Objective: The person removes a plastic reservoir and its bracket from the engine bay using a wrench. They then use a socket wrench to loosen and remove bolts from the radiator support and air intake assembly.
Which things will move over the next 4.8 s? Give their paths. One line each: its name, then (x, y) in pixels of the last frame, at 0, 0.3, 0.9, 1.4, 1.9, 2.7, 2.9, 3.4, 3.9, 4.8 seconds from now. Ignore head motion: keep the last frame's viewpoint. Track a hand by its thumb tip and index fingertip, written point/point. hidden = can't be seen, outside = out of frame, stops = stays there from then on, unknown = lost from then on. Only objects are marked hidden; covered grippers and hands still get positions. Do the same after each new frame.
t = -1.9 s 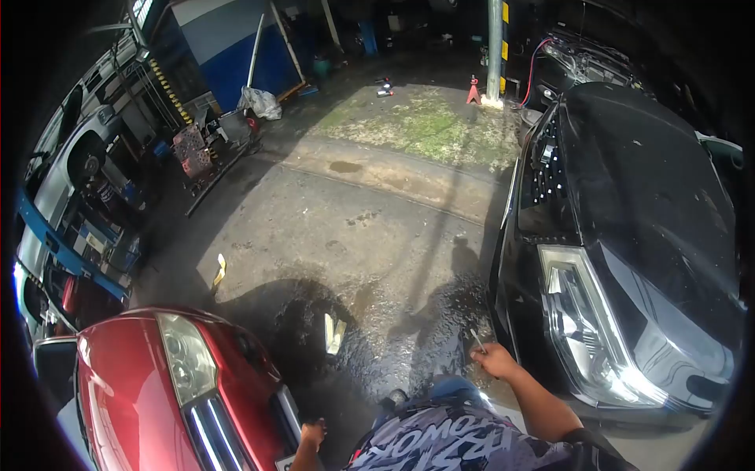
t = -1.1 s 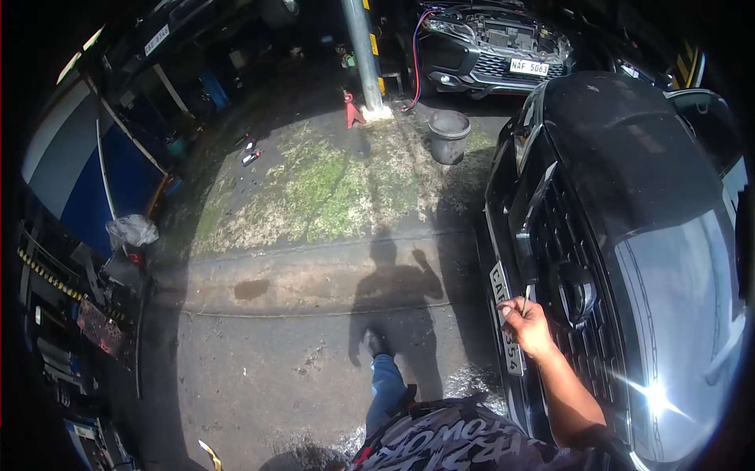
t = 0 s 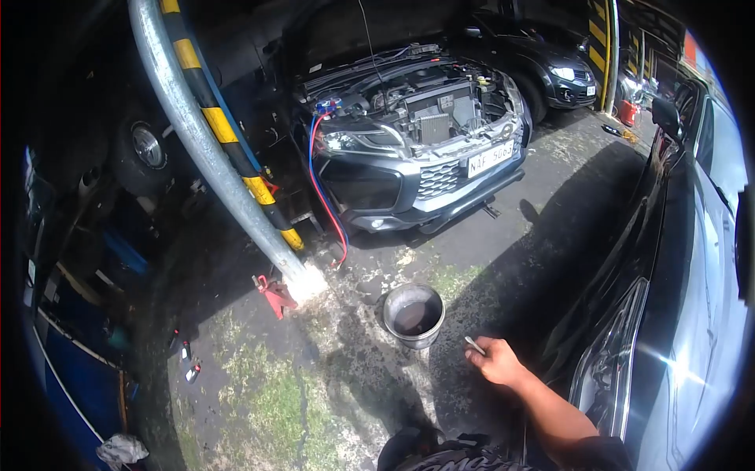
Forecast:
flathead screwdriver: (477, 347) (512, 284) (584, 208) (584, 162) (589, 137) (501, 68) (497, 69) stops
left hand: (356, 449)/(358, 450) (356, 371)/(357, 373) (486, 227)/(480, 227) (525, 167)/(521, 169) (521, 87)/(519, 84) (495, 78)/(489, 75) stops
right hand: (468, 354)/(472, 355) (504, 294)/(505, 297) (577, 215)/(575, 218) (583, 168)/(584, 171) (591, 144)/(591, 143) (507, 71)/(501, 70) (502, 72)/(497, 72) (500, 69)/(496, 71) (496, 66)/(494, 69) (494, 69)/(490, 71)

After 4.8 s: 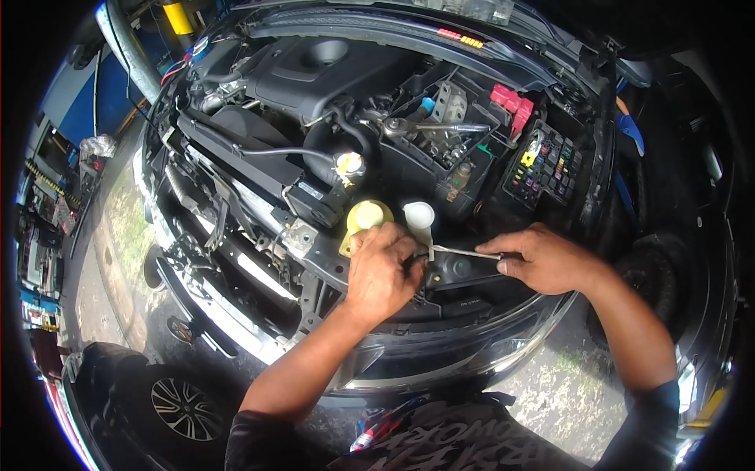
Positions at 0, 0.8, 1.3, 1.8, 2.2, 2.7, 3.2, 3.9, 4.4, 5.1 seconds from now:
flathead screwdriver: (481, 254) (525, 220) (529, 218) (525, 215) (526, 213) (440, 127) (459, 130) stops
white plastic filler neck with cap and long tube: (419, 219) (419, 219) (419, 219) (420, 239) (428, 235) (429, 216) (445, 204) (537, 145) hidden (735, 236)
left hand: (419, 264)/(418, 250) (427, 261)/(418, 246) (449, 137)/(439, 123) (405, 232)/(438, 225) (411, 242)/(434, 224) (420, 231)/(429, 195) (424, 222)/(423, 195) (426, 237)/(429, 213) (442, 230)/(446, 220) (451, 67)/(438, 57)
right hand: (503, 266)/(485, 252) (531, 252)/(531, 232) (536, 248)/(536, 227) (534, 247)/(535, 227) (539, 246)/(538, 226) (475, 126)/(451, 118) (456, 214)/(454, 186) (538, 164)/(533, 124) unknown

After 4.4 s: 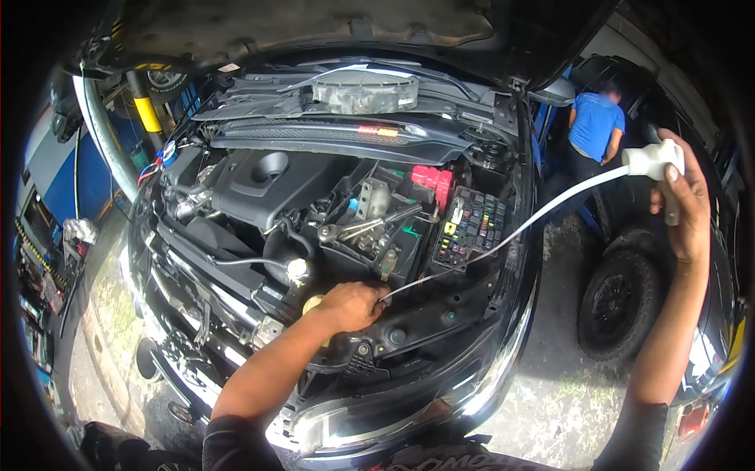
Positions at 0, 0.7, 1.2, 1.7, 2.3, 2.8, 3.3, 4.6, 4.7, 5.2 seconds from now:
white plastic filler neck with cap and long tube: (651, 161) (662, 212) (562, 182) (423, 140) (383, 136) stops
chrome ratchet socket wrench: (354, 227) (354, 227) (354, 227) (354, 227) (354, 227) (354, 227) (354, 227) (351, 226) (339, 225) (345, 182)
yellowish plastic fluid reservoir: (315, 306) (315, 306) (315, 306) (315, 306) (315, 306) (339, 295) (364, 291) (324, 317) stops
left hand: (379, 309)/(382, 300) (352, 181)/(343, 173) (333, 126)/(327, 124) (353, 143)/(331, 121) (317, 291)/(298, 278) (347, 295)/(321, 284) (386, 286)/(354, 292) (417, 307)/(386, 301) (421, 309)/(387, 300) (422, 314)/(395, 295)
right hand: (669, 162)/(659, 133) (669, 217)/(656, 205) (588, 175)/(583, 170) (442, 126)/(448, 132) (394, 137)/(397, 121) (492, 240)/(480, 221) (490, 261)/(481, 242) (400, 231)/(391, 223) (368, 222)/(359, 215) (349, 196)/(350, 186)

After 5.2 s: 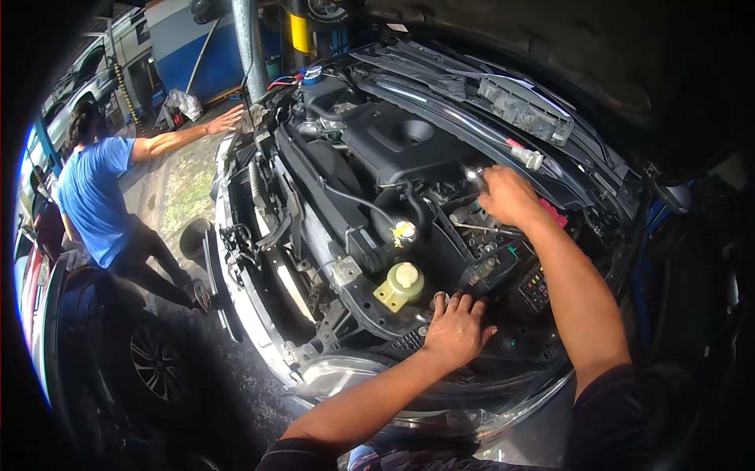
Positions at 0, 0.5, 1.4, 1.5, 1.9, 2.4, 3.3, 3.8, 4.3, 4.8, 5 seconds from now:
chrome ratchet socket wrench: (479, 179) (563, 201) (537, 231) (533, 232) (546, 248) (551, 246) (516, 242) (512, 260) (461, 237) (434, 248) (434, 255)
left hand: (493, 328)/(480, 299) (482, 237)/(481, 230) (521, 217)/(510, 224) (519, 215)/(509, 215) (528, 221)/(519, 215) (502, 246)/(510, 236) (507, 207)/(506, 223) (536, 217)/(524, 223) (422, 280)/(389, 253) (427, 316)/(400, 279) (423, 315)/(398, 286)
right hand: (486, 193)/(490, 185) (559, 194)/(556, 183) (585, 198)/(548, 199) (581, 197)/(544, 202) (571, 224)/(572, 225) (583, 210)/(584, 214) (534, 236)/(538, 236) (550, 238)/(541, 231) (498, 261)/(493, 236) (456, 274)/(449, 247) (444, 269)/(440, 245)

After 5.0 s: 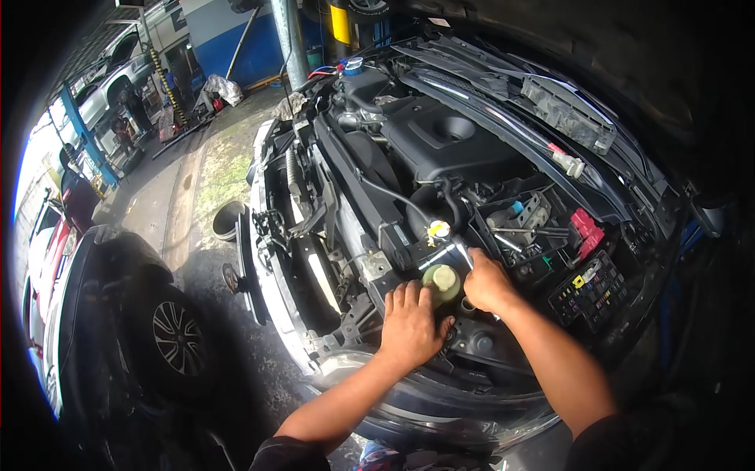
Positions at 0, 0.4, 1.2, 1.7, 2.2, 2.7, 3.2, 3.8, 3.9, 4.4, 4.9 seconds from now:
chrome ratchet socket wrench: (467, 257) (459, 260) (465, 266) (464, 275) (462, 268) (455, 268) (461, 270) (468, 268) (467, 273) (469, 268) (468, 275)
left hand: (449, 319)/(427, 287) (448, 318)/(426, 285) (446, 316)/(425, 286) (446, 315)/(423, 286) (445, 314)/(423, 285) (445, 314)/(421, 285) (450, 307)/(432, 269) (445, 310)/(437, 274) (445, 310)/(437, 274) (440, 307)/(430, 271) (440, 308)/(427, 272)
right hand: (475, 274)/(474, 248) (462, 266)/(454, 250) (463, 270)/(460, 275) (458, 276)/(449, 262) (459, 256)/(459, 259) (456, 268)/(457, 272) (465, 268)/(462, 257) (460, 266)/(456, 271) (465, 280)/(459, 279) (459, 263)/(454, 268) (453, 267)/(450, 272)

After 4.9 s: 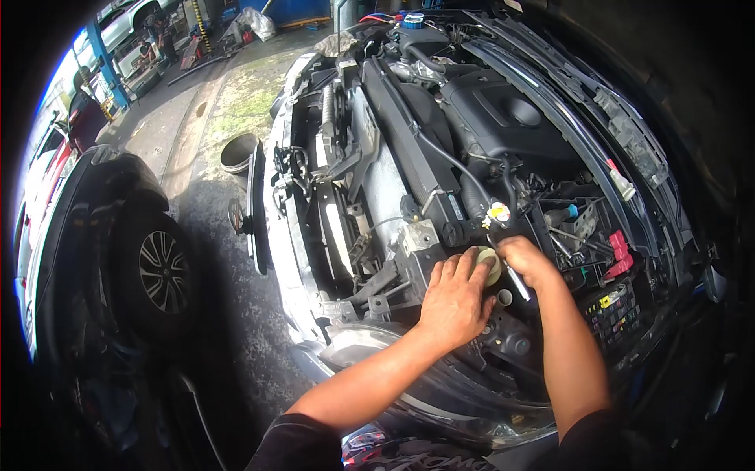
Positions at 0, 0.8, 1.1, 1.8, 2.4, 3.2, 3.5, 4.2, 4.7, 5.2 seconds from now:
chrome ratchet socket wrench: (508, 266) (500, 260) (499, 264) (502, 267) (507, 265) (504, 273) (508, 271) (501, 270) (505, 273) (530, 267)
right hand: (496, 255)/(490, 259) (486, 261)/(484, 261) (491, 259)/(486, 262) (490, 252)/(488, 255) (493, 254)/(487, 258) (493, 257)/(488, 260) (491, 253)/(489, 261) (488, 249)/(487, 256) (489, 250)/(488, 259) (524, 260)/(523, 259)

